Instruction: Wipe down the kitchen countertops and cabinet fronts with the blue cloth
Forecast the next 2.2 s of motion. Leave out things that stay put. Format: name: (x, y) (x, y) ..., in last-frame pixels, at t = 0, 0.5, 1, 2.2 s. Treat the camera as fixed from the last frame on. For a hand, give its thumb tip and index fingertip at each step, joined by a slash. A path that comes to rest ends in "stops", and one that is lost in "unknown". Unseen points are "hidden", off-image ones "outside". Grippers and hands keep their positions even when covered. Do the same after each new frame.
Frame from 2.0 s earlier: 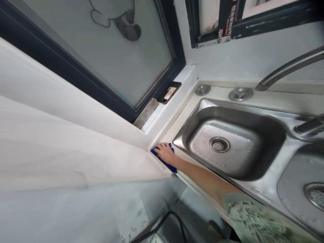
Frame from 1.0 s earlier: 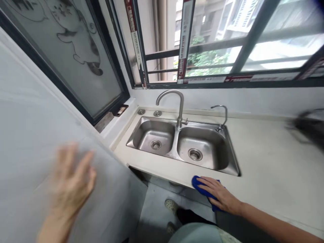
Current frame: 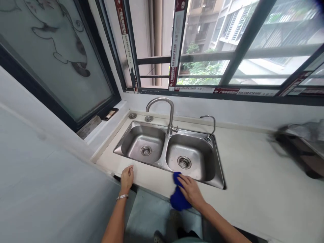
blue cloth: (180, 193) (214, 204) (161, 180) (155, 180)
left hand: (131, 169)/(133, 167) (129, 166)/(130, 163) (126, 168)/(124, 164) (126, 165)/(126, 162)
right hand: (181, 187)/(176, 179) (205, 199)/(205, 184) (152, 176)/(150, 167) (149, 185)/(144, 174)

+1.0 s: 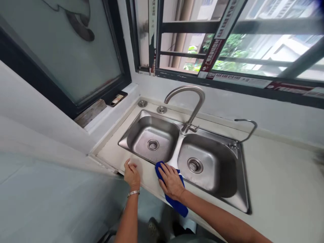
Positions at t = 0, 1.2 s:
blue cloth: (171, 187) (163, 187)
right hand: (160, 180)/(157, 169) (156, 191)/(151, 177)

